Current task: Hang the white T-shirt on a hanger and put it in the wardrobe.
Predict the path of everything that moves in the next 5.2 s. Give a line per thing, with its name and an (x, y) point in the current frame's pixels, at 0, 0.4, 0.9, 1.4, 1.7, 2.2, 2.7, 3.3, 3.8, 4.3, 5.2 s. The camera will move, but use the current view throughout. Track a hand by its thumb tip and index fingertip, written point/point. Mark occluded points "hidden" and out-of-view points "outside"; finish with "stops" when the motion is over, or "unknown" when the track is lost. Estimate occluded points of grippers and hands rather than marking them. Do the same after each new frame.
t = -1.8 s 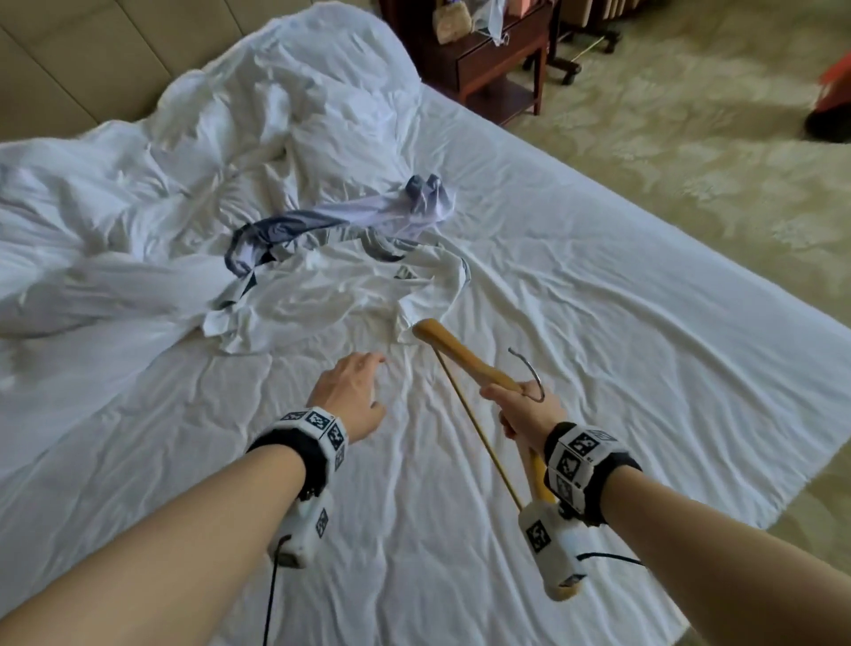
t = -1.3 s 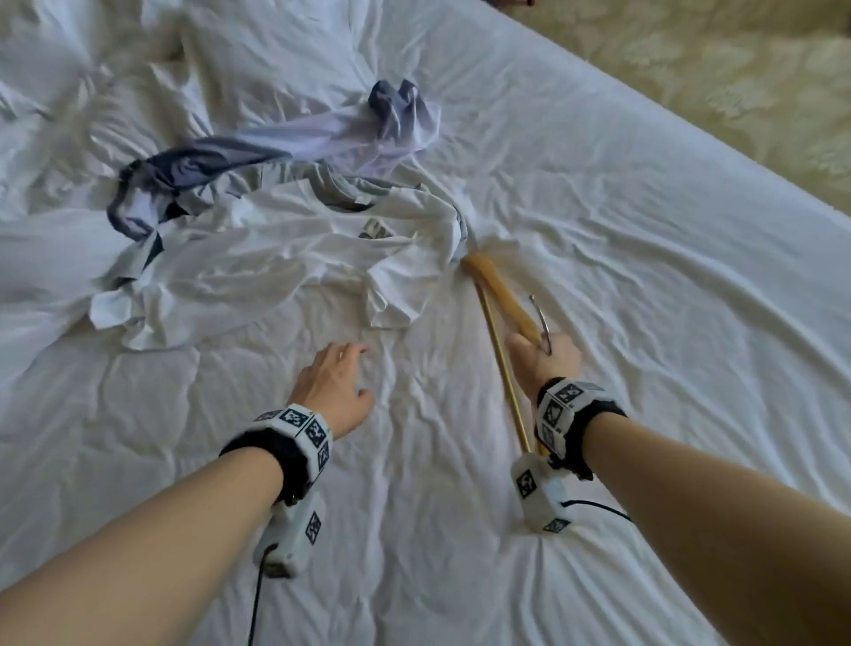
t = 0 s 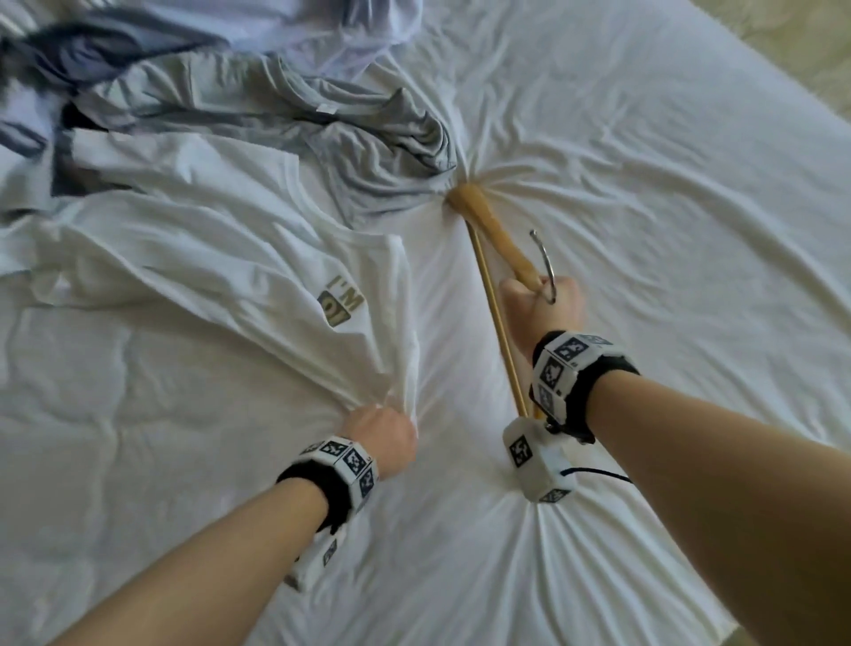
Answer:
wooden hanger: (529, 277) (530, 283) (513, 285) (487, 497) outside hidden hidden hidden hidden hidden hidden
white T-shirt: (239, 253) (325, 409) (320, 425) (316, 480) outside hidden hidden hidden hidden hidden hidden
left hand: (408, 424)/(394, 433) outside (427, 451)/(451, 410) (445, 500)/(443, 485) outside unknown
right hand: (516, 296)/(523, 307) (517, 291)/(518, 308) (504, 294)/(510, 315) (472, 547)/(489, 505) outside unknown

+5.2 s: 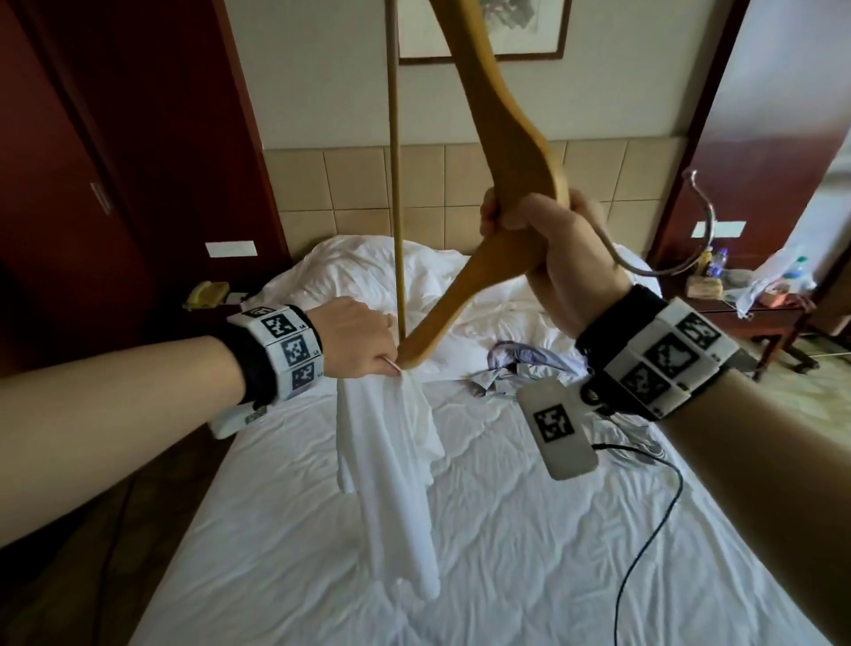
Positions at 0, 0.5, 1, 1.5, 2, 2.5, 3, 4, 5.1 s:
wooden hanger: (519, 180) (461, 341) (494, 375) (483, 363) (445, 313) (436, 280) (363, 254) (315, 241) (409, 244)
white T-shirt: (388, 466) (387, 459) (425, 494) (446, 486) (454, 507) (441, 482) (401, 450) (347, 456) (429, 449)
left hand: (408, 368)/(393, 361) (355, 332)/(338, 332) (289, 358)/(273, 364) (351, 362)/(331, 377) (428, 369)/(416, 320) (398, 311)/(403, 307) (348, 295)/(331, 295) (297, 311)/(289, 297) (355, 328)/(337, 279)
right hand: (502, 225)/(491, 205) (463, 369)/(446, 364) (509, 401)/(467, 372) (495, 385)/(448, 358) (450, 334)/(432, 335) (442, 309)/(453, 293) (516, 375)/(520, 356) (545, 455)/(553, 448) (427, 273)/(431, 255)

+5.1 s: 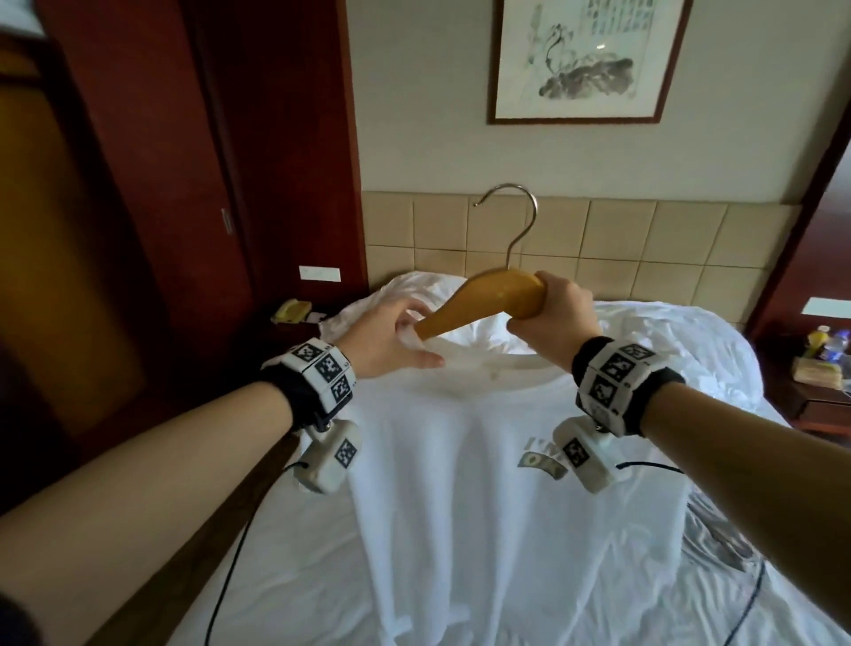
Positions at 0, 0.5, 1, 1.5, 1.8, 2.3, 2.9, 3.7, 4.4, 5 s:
wooden hanger: (503, 293) (531, 290) (563, 291) (557, 298) (557, 308) (556, 300) (450, 272) outside hidden hidden
white T-shirt: (499, 493) (498, 484) (521, 483) (522, 485) (531, 494) (511, 493) (452, 472) outside hidden hidden
left hand: (443, 364)/(431, 317) (342, 439)/(328, 419) (322, 467)/(328, 421) (362, 427)/(339, 437) (327, 433)/(304, 423) (319, 462)/(302, 470) (392, 341)/(372, 284) outside unknown
right hand: (516, 322)/(522, 306) (537, 321)/(544, 305) (563, 323)/(570, 305) (557, 329)/(566, 311) (562, 341)/(569, 324) (556, 333)/(562, 316) (465, 308)/(469, 282) outside unknown

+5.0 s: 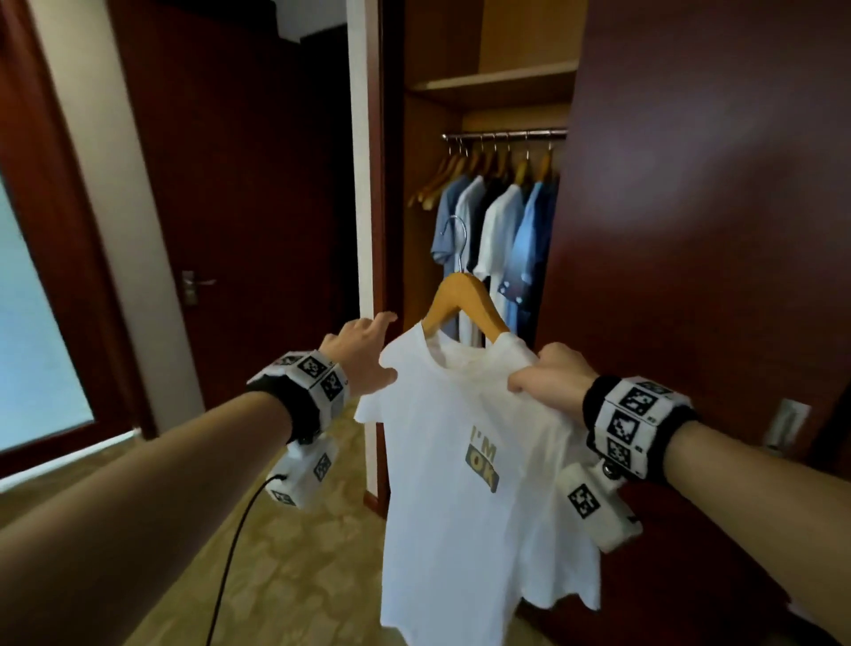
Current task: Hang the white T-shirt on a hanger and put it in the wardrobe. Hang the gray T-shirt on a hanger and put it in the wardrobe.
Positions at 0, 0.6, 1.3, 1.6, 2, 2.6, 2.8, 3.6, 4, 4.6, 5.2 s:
wooden hanger: (461, 293) (432, 223) (449, 205) (457, 184) (466, 160) (464, 167) (463, 168) (463, 169) (463, 169) hidden hidden
white T-shirt: (459, 480) (419, 324) (436, 266) (445, 245) (441, 221) (442, 219) (441, 223) (394, 244) (394, 244) hidden hidden
wooden hanger: (445, 184) (445, 184) (445, 184) (445, 184) (446, 166) (448, 169) (445, 170) (412, 170) (406, 217) (525, 351) outside
left hand: (396, 369)/(392, 311) (398, 268)/(398, 236) (426, 229)/(430, 206) (443, 211)/(444, 192) (451, 195)/(451, 187) (453, 202)/(458, 186) (451, 197)/(453, 180) (411, 218)/(410, 202) (413, 237)/(414, 213) (534, 359)/(539, 346) outside
right hand: (507, 382)/(526, 374) (439, 262)/(454, 257) (446, 223)/(455, 223) (448, 201)/(471, 192) (456, 178)/(469, 175) (455, 187)/(460, 188) (450, 186)/(464, 190) (417, 190)/(421, 201) (404, 250)/(409, 256) (512, 388)/(527, 397) outside

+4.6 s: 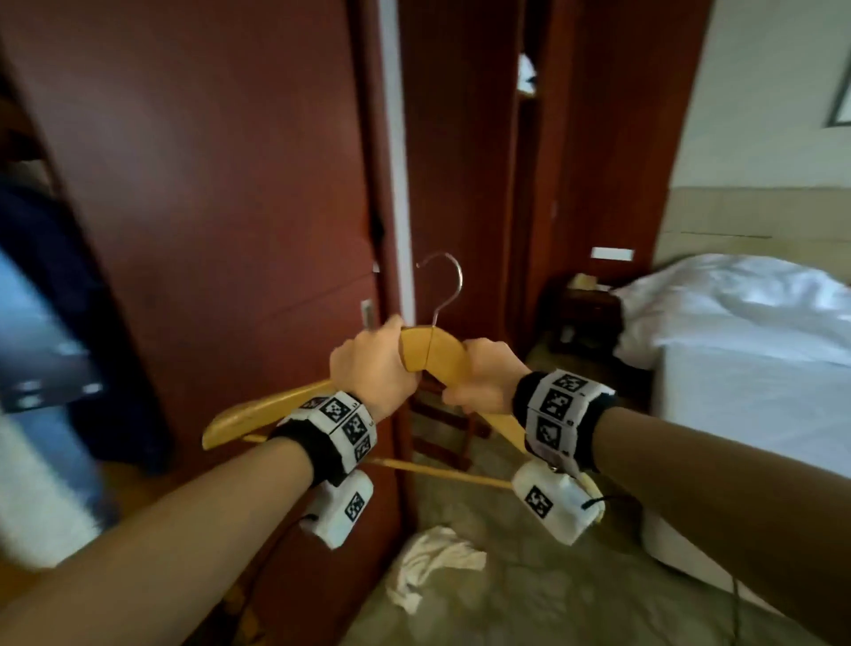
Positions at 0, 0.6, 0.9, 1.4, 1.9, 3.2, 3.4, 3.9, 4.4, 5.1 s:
wooden hanger: (429, 350) (649, 316) (785, 333) outside outside outside outside outside outside outside
left hand: (418, 357)/(406, 343) (634, 326)/(632, 309) (760, 345)/(763, 328) outside outside outside outside outside outside outside
right hand: (441, 397)/(455, 388) (652, 350)/(656, 341) (789, 367)/(799, 364) outside outside outside outside outside outside outside

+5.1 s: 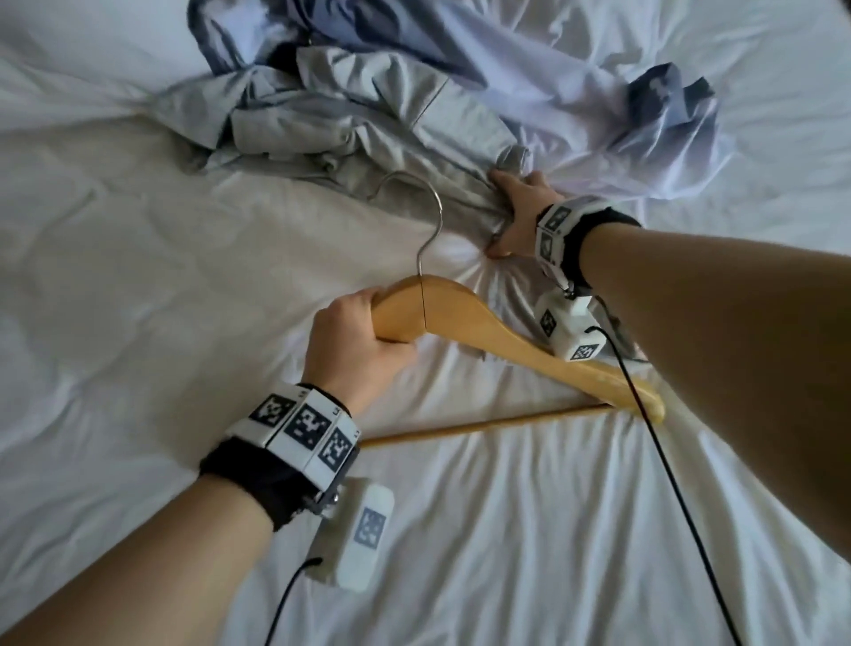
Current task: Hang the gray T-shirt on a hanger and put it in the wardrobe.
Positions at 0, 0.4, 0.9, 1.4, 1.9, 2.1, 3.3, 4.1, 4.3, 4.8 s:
wooden hanger: (428, 309) (427, 372) outside outside outside hidden hidden hidden hidden hidden
gray T-shirt: (366, 133) (389, 166) (356, 413) outside outside outside outside hidden hidden hidden
purple and navy shirt: (519, 87) (500, 137) (475, 368) outside outside outside stops
left hand: (414, 341)/(405, 318) (412, 407)/(403, 373) outside outside unknown
right hand: (490, 253)/(491, 173) (515, 282)/(497, 254) (470, 629)/(457, 596) outside outside unknown

